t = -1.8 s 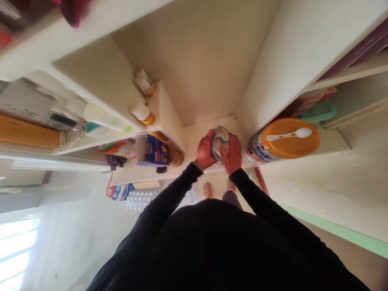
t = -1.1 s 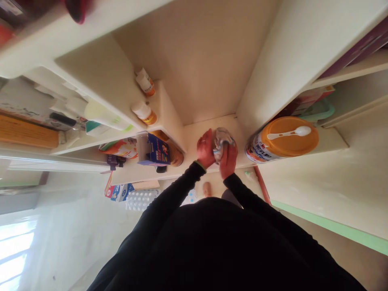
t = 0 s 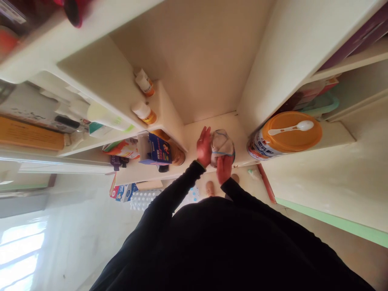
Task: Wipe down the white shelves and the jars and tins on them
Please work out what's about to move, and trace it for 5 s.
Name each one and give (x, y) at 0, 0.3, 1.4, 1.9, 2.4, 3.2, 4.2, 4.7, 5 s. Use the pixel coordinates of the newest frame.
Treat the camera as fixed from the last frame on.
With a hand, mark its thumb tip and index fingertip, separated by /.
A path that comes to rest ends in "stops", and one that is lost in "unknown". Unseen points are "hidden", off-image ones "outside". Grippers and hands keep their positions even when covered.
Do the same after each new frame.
grey cleaning cloth: (222, 146) (222, 141) (220, 156) (241, 185) (219, 140) (225, 144) (212, 131) (215, 126) (228, 140)
left hand: (214, 141)/(210, 128) (220, 151)/(207, 128) (215, 143)/(210, 128) (215, 143)/(211, 129) (216, 129)/(215, 116) (220, 130)/(211, 117) (212, 127)/(206, 117) (211, 131)/(206, 120) (218, 132)/(216, 122)
right hand: (220, 154)/(220, 145) (219, 127)/(215, 130) (218, 172)/(215, 168) (235, 174)/(239, 173) (218, 149)/(221, 133) (220, 149)/(222, 135) (206, 144)/(207, 132) (214, 124)/(214, 118) (226, 120)/(225, 118)

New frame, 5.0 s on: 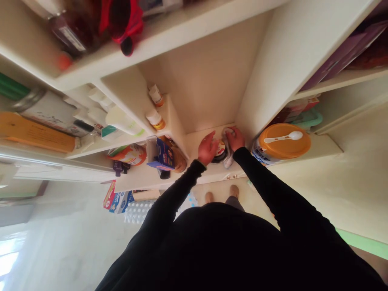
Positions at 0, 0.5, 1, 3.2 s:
grey cleaning cloth: (228, 147) (228, 149) (220, 179) (230, 160)
left hand: (219, 138)/(217, 130) (219, 140)/(220, 135) (219, 139)/(221, 139) (217, 144)/(219, 139)
right hand: (226, 129)/(225, 127) (229, 150)/(226, 143) (224, 177)/(220, 172) (226, 133)/(214, 137)

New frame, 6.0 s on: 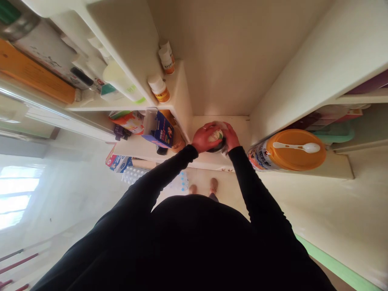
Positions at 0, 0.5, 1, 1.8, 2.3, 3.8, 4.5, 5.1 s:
grey cleaning cloth: hidden (227, 135) (227, 134) (217, 130) hidden (239, 125) stops
dark glass jar with printed lid: (216, 139) (215, 141) (214, 138) (209, 139) (215, 138) (207, 143) stops
left hand: (220, 140)/(220, 127) (218, 140)/(213, 127) (219, 142)/(217, 126) (213, 130)/(214, 125) (211, 130)/(214, 126) (204, 139)/(204, 131) (203, 138)/(205, 132) (207, 139)/(202, 128)

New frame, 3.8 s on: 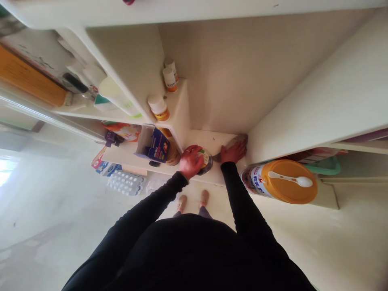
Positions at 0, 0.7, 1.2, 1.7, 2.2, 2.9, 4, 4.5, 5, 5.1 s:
grey cleaning cloth: (236, 144) (235, 139) (236, 142) (215, 142) (211, 136) (195, 139) hidden hidden (204, 140) (201, 145)
dark glass jar with printed lid: (203, 160) (203, 160) (204, 160) (200, 160) (201, 163) (195, 167) (224, 147) (239, 143) stops
left hand: (200, 156)/(202, 148) (200, 155)/(202, 148) (204, 157)/(199, 145) (205, 173)/(190, 144) (205, 172)/(196, 150) (199, 176)/(191, 156) (229, 156)/(223, 134) (241, 150)/(240, 132) (212, 146)/(212, 144) (194, 161)/(196, 161)
right hand: (224, 146)/(238, 140) (227, 140)/(238, 136) (224, 146)/(237, 139) (219, 150)/(218, 140) (208, 143)/(210, 133) (199, 145)/(192, 139) unknown

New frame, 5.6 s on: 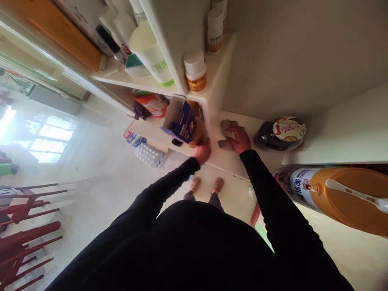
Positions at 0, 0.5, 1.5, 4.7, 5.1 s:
grey cleaning cloth: (227, 134) (221, 123) (226, 126) hidden (243, 185)
left hand: (207, 148)/(208, 141) (210, 155)/(212, 154) (195, 160)/(194, 160) (210, 178)/(216, 175) (229, 188)/(239, 175)
right hand: (231, 139)/(226, 130) (220, 125)/(220, 116) (218, 136)/(227, 121) unknown

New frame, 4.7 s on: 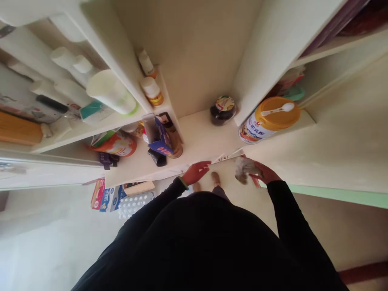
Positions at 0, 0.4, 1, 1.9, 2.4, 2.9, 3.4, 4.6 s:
grey cleaning cloth: hidden (231, 153) (192, 135) (186, 135) (199, 157) (186, 136) (196, 159) (233, 153)
white-capped pill bottle with yellow-orange label: (152, 91) (152, 91) (152, 91) (152, 91) (152, 91) (152, 91) hidden (207, 131)
left hand: (209, 169)/(211, 164) (226, 163)/(224, 150) (204, 158)/(203, 148) (198, 164)/(199, 156) (196, 167)/(197, 160) (194, 167)/(195, 162) (159, 111)/(162, 89) (211, 135)/(207, 127)

